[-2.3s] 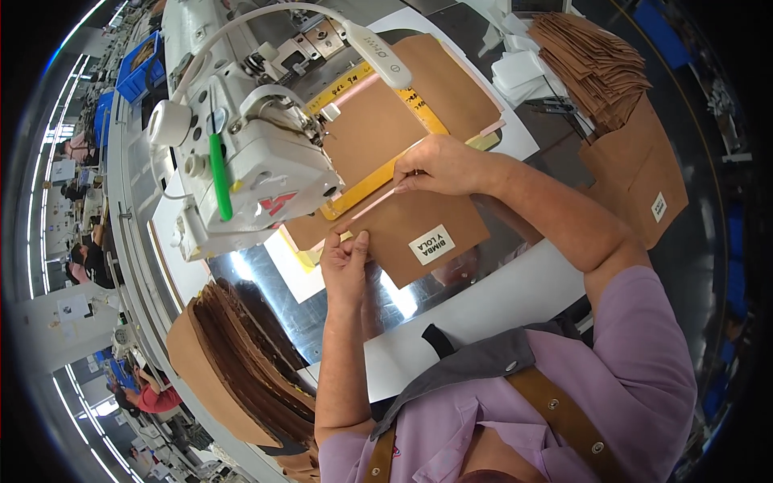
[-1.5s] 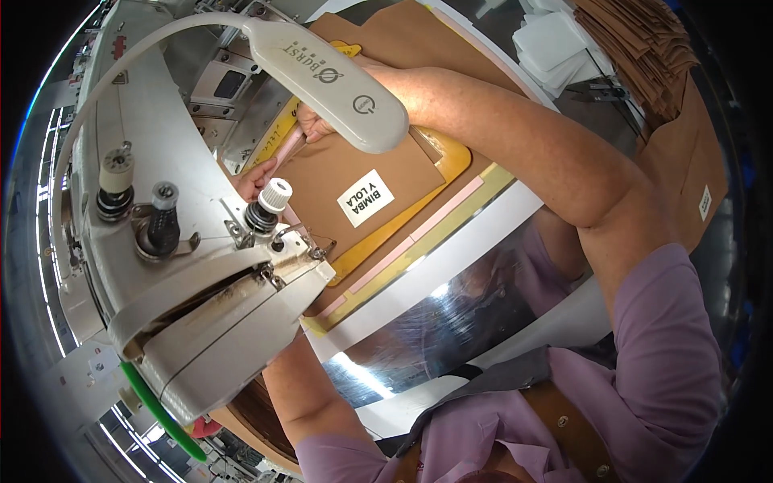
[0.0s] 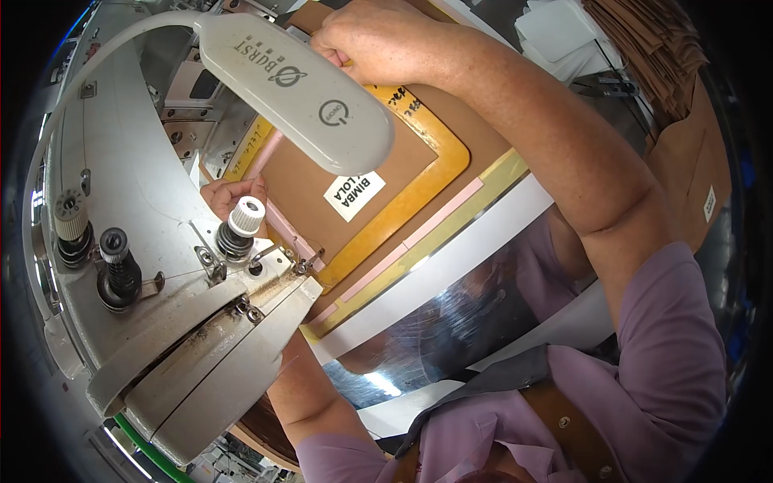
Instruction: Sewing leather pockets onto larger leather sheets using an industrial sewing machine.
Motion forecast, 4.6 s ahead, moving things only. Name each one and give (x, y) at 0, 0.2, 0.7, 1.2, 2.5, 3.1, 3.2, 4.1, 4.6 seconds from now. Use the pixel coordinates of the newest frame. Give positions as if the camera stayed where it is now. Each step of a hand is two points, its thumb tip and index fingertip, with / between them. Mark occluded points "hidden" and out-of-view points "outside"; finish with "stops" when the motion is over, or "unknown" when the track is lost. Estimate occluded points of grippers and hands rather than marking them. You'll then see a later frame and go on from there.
brown pocket with white label: (344, 181) (342, 182) (324, 209) (331, 204) (351, 206) hidden hidden (396, 157) hidden
large brown leather sheet: (465, 127) (465, 127) (465, 127) (465, 127) (387, 177) (384, 177) (390, 171) (392, 156) (396, 155)
left hand: (257, 179)/(247, 188) (258, 179)/(248, 186) (269, 213)/(262, 203) (279, 255)/(268, 240) (362, 263)/(334, 231) (370, 263)/(351, 240) (394, 256)/(354, 223) (421, 250)/(346, 225) (425, 247)/(350, 222)
right hand: (341, 72)/(343, 65) (345, 71)/(342, 63) (308, 218)/(297, 172) (309, 205)/(279, 175) (315, 209)/(283, 186) (326, 192)/(308, 173) (323, 185)/(300, 167) (364, 170)/(346, 148) (366, 186)/(341, 155)

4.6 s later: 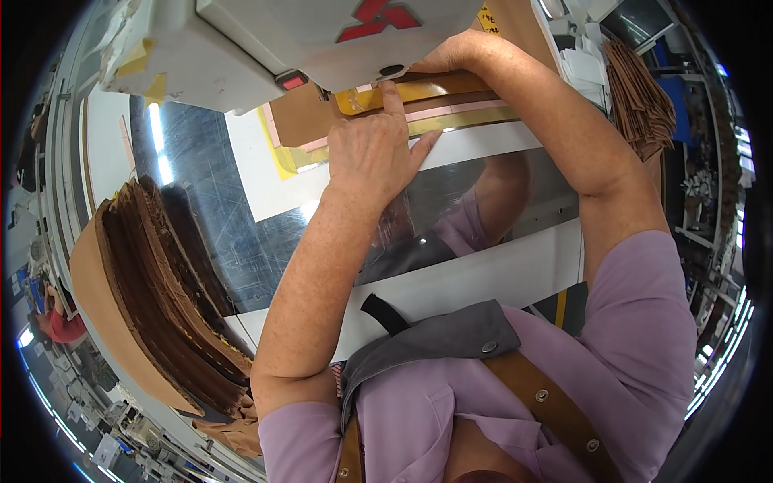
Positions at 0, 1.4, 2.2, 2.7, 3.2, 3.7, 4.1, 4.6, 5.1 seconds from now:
brown pocket with white label: hidden (412, 70) (425, 100) (431, 120) (426, 118) (430, 108) (430, 106) (433, 107) (430, 114)
large brown leather sheet: (417, 78) (407, 79) (417, 101) (419, 119) (416, 119) (421, 113) (425, 114) (425, 116) (426, 120)
left hand: (436, 135)/(378, 88) (437, 144)/(388, 95) (420, 206)/(389, 144) (422, 234)/(398, 172) (421, 153)/(402, 105) (419, 158)/(401, 107) (420, 158)/(403, 106) (425, 158)/(413, 103) (423, 153)/(406, 96)
right hand: (396, 77)/(385, 49) (382, 43)/(380, 33) (399, 79)/(372, 57) (403, 120)/(385, 93) (431, 130)/(428, 97) (443, 125)/(462, 81) (450, 135)/(469, 90) (441, 138)/(449, 89) (418, 149)/(419, 101)

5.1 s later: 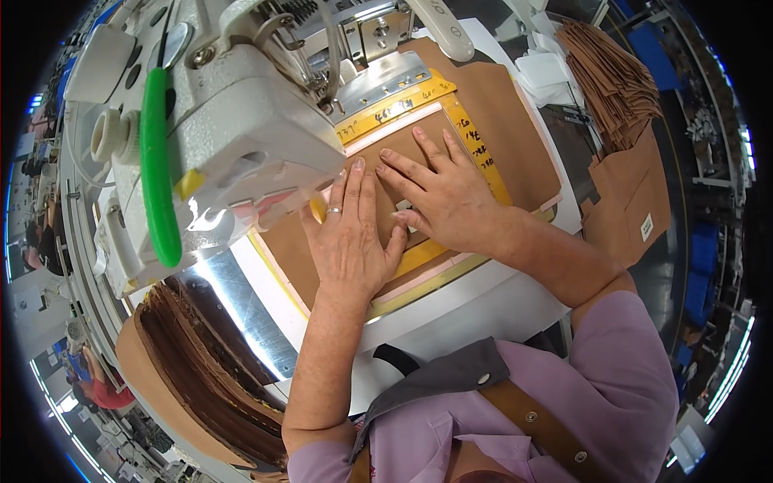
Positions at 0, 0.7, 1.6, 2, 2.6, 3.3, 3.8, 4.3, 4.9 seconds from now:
brown pocket with white label: (396, 181) (394, 179) (382, 186) (359, 201) (330, 214) (322, 231) (318, 238) stops
large brown leather sheet: (405, 175) (400, 176) (392, 180) (371, 194) (341, 207) (324, 225) (329, 229) stops
left hand: (399, 220)/(370, 169) (395, 222)/(356, 178) (376, 234)/(341, 186) (353, 242)/(316, 198) (328, 253)/(289, 212) (336, 234)/(317, 189) (351, 226)/(337, 181) stops
right hand: (393, 218)/(383, 171) (418, 187)/(415, 139) (404, 193)/(402, 141) (385, 206)/(376, 154) (366, 218)/(363, 167) (356, 232)/(345, 183) (389, 130)/(407, 94) (385, 129)/(400, 121) (387, 125)/(400, 122)

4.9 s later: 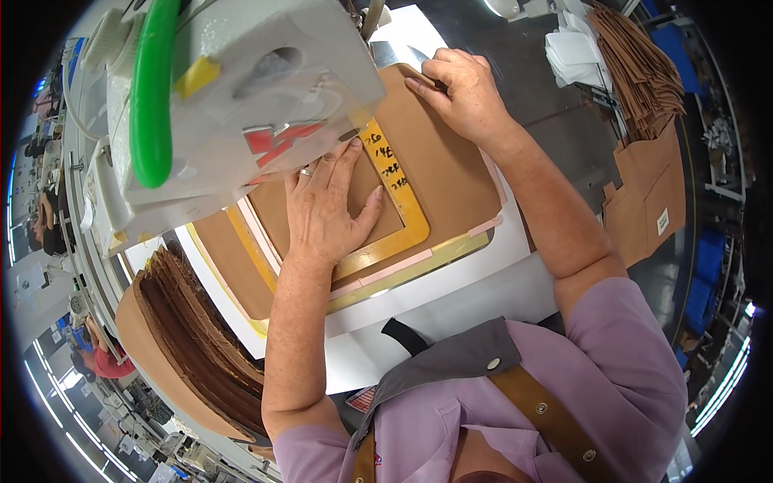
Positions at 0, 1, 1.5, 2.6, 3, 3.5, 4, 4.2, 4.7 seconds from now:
brown pocket with white label: (329, 205) (322, 209) (323, 202) (323, 210) (322, 211) (322, 211) (320, 210) (320, 203) (312, 182)
large brown leather sheet: (344, 196) (329, 202) (333, 198) (332, 201) (331, 200) (331, 200) (330, 200) (330, 194) (324, 175)
left hand: (370, 192)/(357, 143) (373, 177)/(353, 138) (384, 241)/(387, 216) (374, 216)/(370, 171) (374, 213)/(363, 157) (374, 213)/(365, 159) (374, 210)/(363, 158) (372, 205)/(358, 151) (364, 183)/(354, 137)
right hand: (410, 86)/(423, 84) (416, 234)/(413, 226) (422, 230)/(411, 222) (414, 228)/(412, 223) (415, 230)/(411, 223) (413, 229)/(411, 223) (411, 225)/(408, 220) (405, 217)/(407, 214) (390, 191)/(398, 184)

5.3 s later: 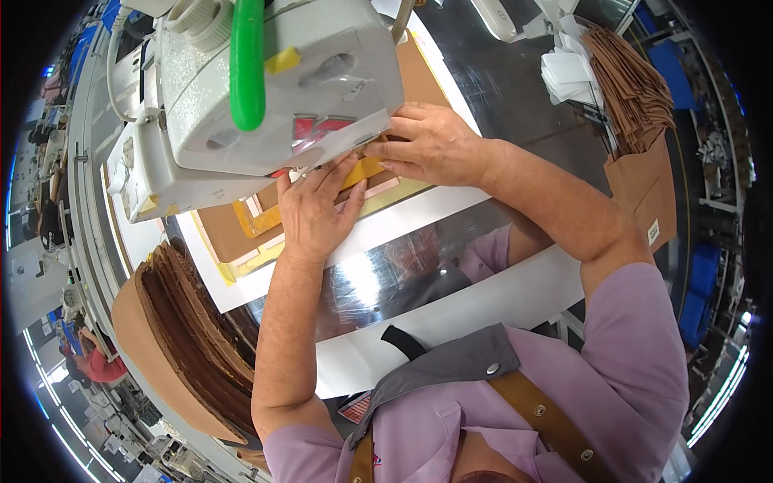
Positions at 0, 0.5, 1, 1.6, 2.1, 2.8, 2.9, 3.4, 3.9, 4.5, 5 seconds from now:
brown pocket with white label: (290, 187) (289, 178) (289, 170) (289, 170) (289, 170) (419, 131) (456, 155) (659, 220) (645, 220) stops
large brown leather sheet: (320, 175) (320, 166) (303, 163) (303, 163) (395, 76) (413, 112) (450, 135) (652, 218) (641, 202) stops
thin white backing strip: hidden hidden hidden hidden hidden hidden hidden hidden hidden (540, 62) (538, 99)
left hand: (357, 186)/(354, 156) (346, 180)/(326, 165) (308, 283)/(285, 263) (308, 327)/(284, 313) (312, 246)/(280, 228) (351, 242)/(344, 252) (397, 272)/(385, 283) (591, 303)/(596, 295) (485, 293)/(477, 288) (389, 323)/(380, 322) (416, 260)/(404, 240)
right hand: (386, 165)/(381, 154) (387, 153)/(386, 131) (386, 158)/(379, 128) (482, 116)/(496, 84) (499, 101)/(513, 79) (530, 123)/(527, 128) (561, 138)/(554, 141) (698, 230)/(696, 221) (637, 180)/(635, 170) (545, 66)/(544, 62) (542, 107)/(539, 103)

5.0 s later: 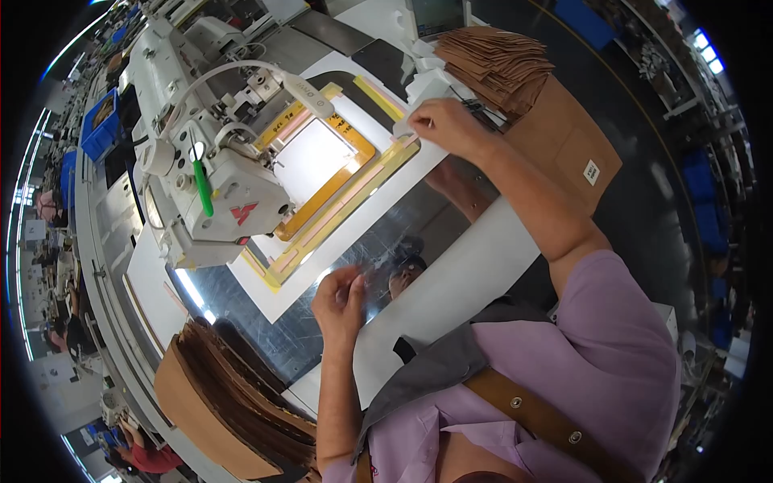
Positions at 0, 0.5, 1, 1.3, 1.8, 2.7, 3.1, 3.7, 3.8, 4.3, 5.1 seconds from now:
thin white backing strip: (407, 124) (335, 216) (338, 210) (330, 202) (326, 199) hidden hidden hidden hidden hidden hidden
large brown leather sheet: (199, 417) (199, 417) (199, 417) (199, 417) (199, 417) (199, 417) (199, 417) (199, 417) (199, 417) (197, 412) (406, 294)
left hand: (361, 279)/(349, 268) (308, 236)/(310, 239) (366, 246)/(321, 221) (360, 238)/(311, 216) (368, 231)/(308, 213) (330, 263)/(289, 257) (320, 328)/(296, 319) (268, 363)/(246, 359) (230, 387)/(213, 388) (207, 420)/(206, 422) (371, 293)/(351, 279)
right hand: (411, 129)/(411, 126) (376, 236)/(355, 204) (376, 236)/(351, 194) (371, 231)/(347, 184) unknown

